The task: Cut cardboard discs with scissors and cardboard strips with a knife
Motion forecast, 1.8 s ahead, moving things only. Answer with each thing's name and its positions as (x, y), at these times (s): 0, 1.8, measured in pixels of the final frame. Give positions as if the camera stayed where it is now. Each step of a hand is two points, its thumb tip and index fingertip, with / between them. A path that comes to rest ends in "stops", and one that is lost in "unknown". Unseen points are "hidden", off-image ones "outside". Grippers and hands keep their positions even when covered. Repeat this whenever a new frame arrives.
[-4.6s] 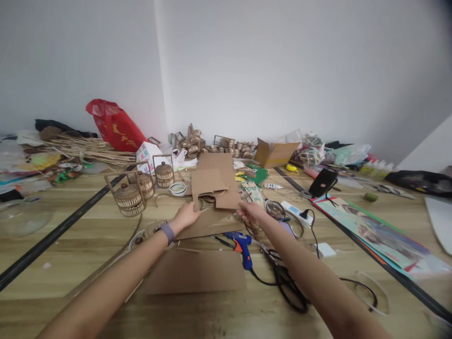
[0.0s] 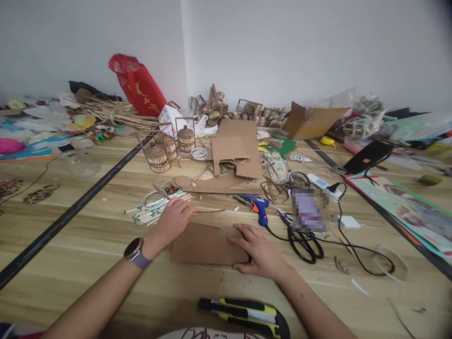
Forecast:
rectangular brown cardboard piece: (210, 245) (213, 224)
left hand: (193, 210)/(193, 214) (192, 170)/(189, 165)
right hand: (236, 269)/(228, 239) (236, 252)/(228, 231)

